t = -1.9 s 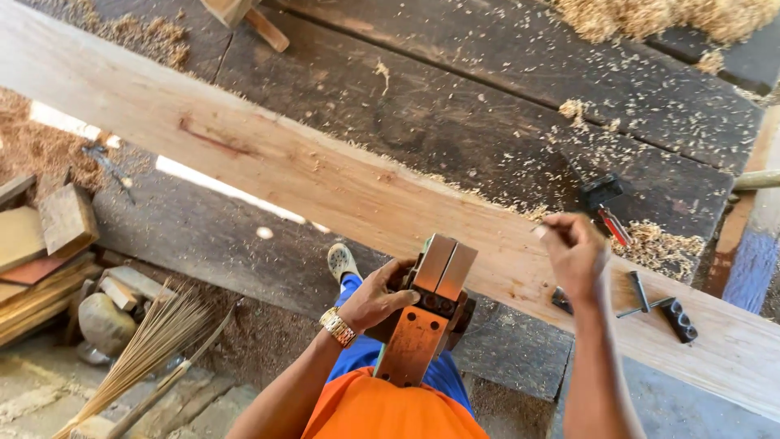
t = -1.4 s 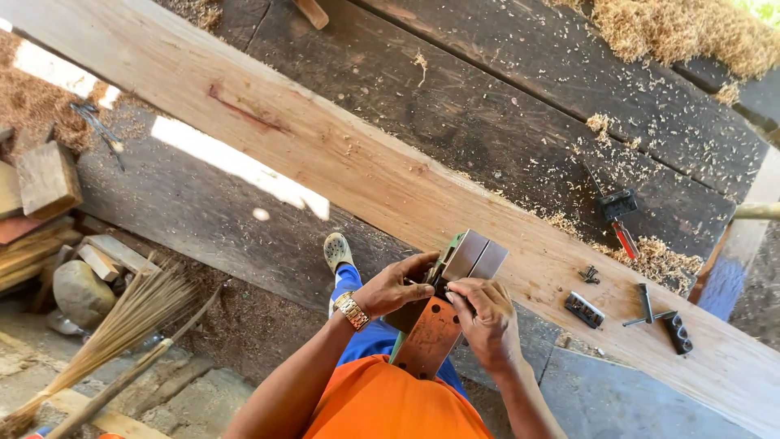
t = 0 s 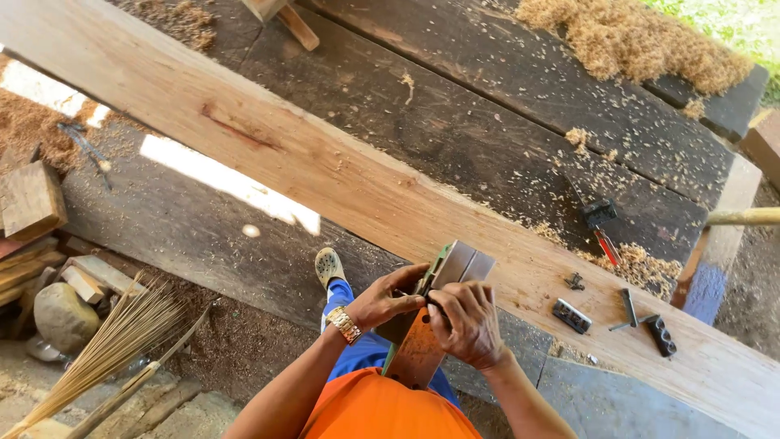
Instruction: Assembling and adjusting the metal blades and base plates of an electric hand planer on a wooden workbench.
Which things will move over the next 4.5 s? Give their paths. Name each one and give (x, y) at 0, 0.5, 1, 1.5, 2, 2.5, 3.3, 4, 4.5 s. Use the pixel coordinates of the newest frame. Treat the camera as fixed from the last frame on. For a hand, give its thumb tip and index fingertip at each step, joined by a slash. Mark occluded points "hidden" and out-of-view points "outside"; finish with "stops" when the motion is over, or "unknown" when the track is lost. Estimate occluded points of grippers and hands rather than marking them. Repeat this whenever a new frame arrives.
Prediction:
right hand: (430, 305)/(433, 294) (427, 300)/(445, 307) (428, 301)/(446, 309) (423, 300)/(442, 305) (422, 303)/(440, 303) (426, 302)/(441, 300) (431, 305)/(433, 292) (434, 312)/(429, 297) (427, 307)/(438, 300)

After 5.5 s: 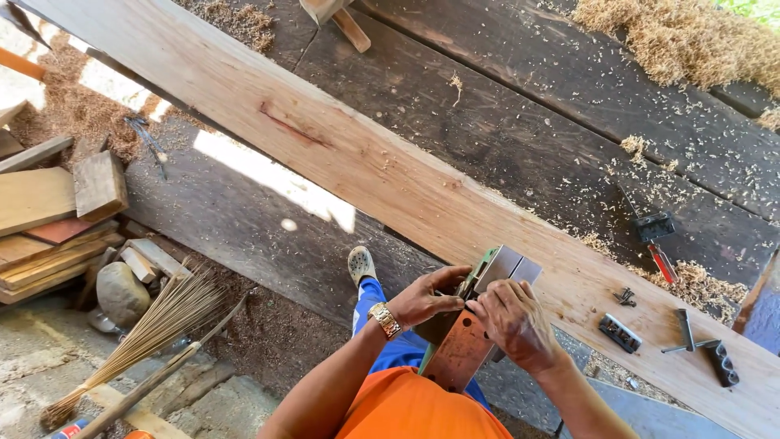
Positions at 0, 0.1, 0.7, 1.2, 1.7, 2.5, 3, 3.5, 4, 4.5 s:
small dark bolt: hidden hidden hidden hidden (616, 291) (489, 313) (486, 312) hidden hidden hidden
right hand: (472, 308)/(483, 298) (478, 311)/(477, 298) (476, 307)/(478, 296) (541, 282)/(545, 278) (616, 297)/(621, 295) (492, 318)/(497, 308) (489, 320)/(492, 310) (485, 317)/(494, 315) (482, 320)/(492, 310) (483, 316)/(496, 315)

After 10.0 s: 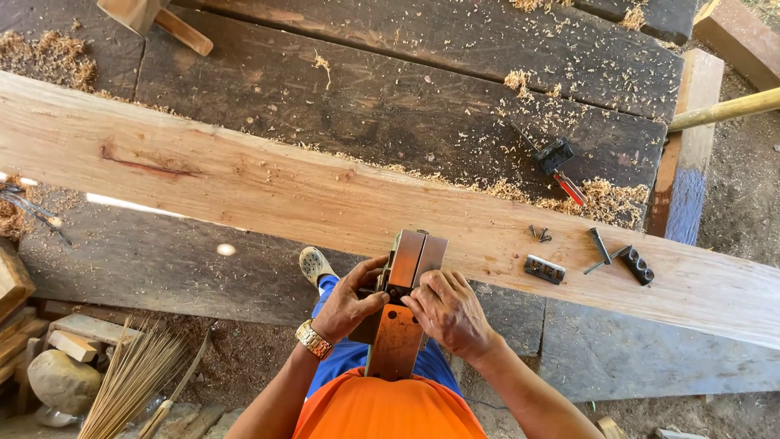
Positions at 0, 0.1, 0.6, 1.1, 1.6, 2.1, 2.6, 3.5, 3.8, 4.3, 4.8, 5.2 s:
electric hand planer: (402, 302) (402, 303) (404, 304) (405, 303) (414, 303) (407, 305) (411, 309) (414, 312) stops
T-handle socket wrench: (601, 249) (601, 249) (601, 249) (601, 249) (606, 244) (612, 240) (421, 308) (379, 307) (395, 318) (409, 319) (375, 316) (396, 317)
left hand: (385, 298)/(388, 257) (387, 298)/(387, 257) (387, 299)/(389, 258) (389, 298)/(389, 257) (392, 295)/(395, 256) (385, 296)/(389, 256) (395, 302)/(400, 264) (409, 310)/(409, 269) (412, 311)/(411, 271) stops
right hand: (408, 304)/(414, 295) (410, 304)/(414, 294) (411, 303)/(413, 292) (409, 299)/(415, 293) (602, 269)/(600, 250) (609, 249)/(619, 249) (452, 319)/(457, 313) (430, 334)/(422, 317) (441, 308)/(440, 316) (458, 340)/(456, 314) (436, 339)/(423, 316) (435, 323)/(455, 287)

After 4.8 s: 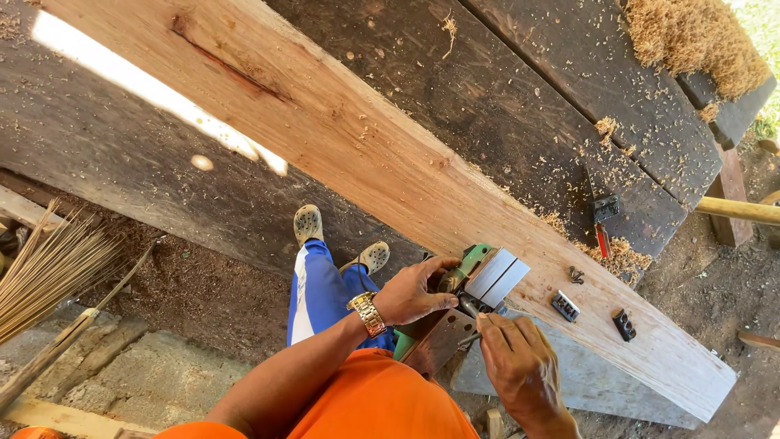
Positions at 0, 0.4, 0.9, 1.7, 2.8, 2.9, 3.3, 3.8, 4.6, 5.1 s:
T-handle socket wrench: (477, 316) (477, 315) (478, 315) (480, 316) (475, 311) (477, 310) (470, 315) (500, 319) (483, 322) (482, 301)
left hand: (456, 304)/(459, 262) (458, 304)/(460, 260) (455, 310)/(461, 268) (465, 312)/(469, 296) (463, 307)/(470, 293) (466, 310)/(471, 293) (441, 291)/(449, 240) (447, 297)/(448, 259) (457, 307)/(460, 257) (458, 305)/(462, 258)
right hand: (484, 337)/(482, 314) (476, 317)/(501, 288) (467, 341)/(487, 295) (480, 330)/(497, 314) (482, 326)/(485, 300) (472, 324)/(486, 308) (468, 320)/(475, 305) (498, 318)/(503, 310) (472, 318)/(476, 306) (480, 320)/(475, 300)

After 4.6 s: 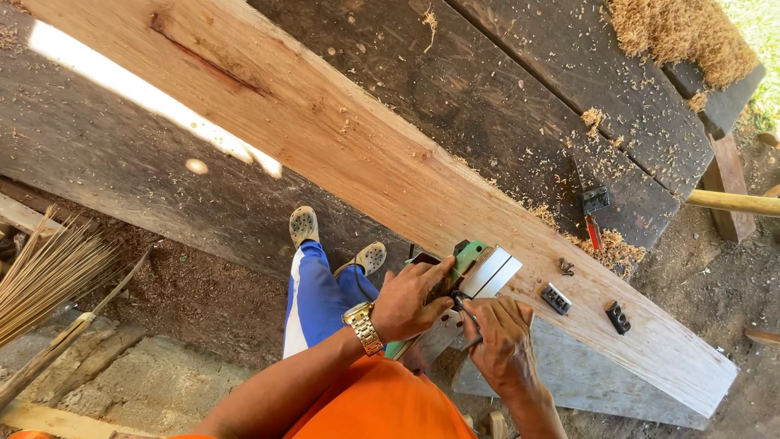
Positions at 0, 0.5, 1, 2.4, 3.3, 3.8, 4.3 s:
electric hand planer: (448, 301) (448, 298) (450, 298) (456, 291) stops
T-handle socket wrench: (469, 320) (467, 299) hidden (488, 321) (472, 317) (484, 321) (484, 306)
right hand: (464, 317)/(467, 305) (472, 320)/(466, 299) (464, 312)/(468, 307) (478, 317)/(488, 307) (472, 310)/(475, 308) (474, 316)/(484, 312) (479, 315)/(480, 304)

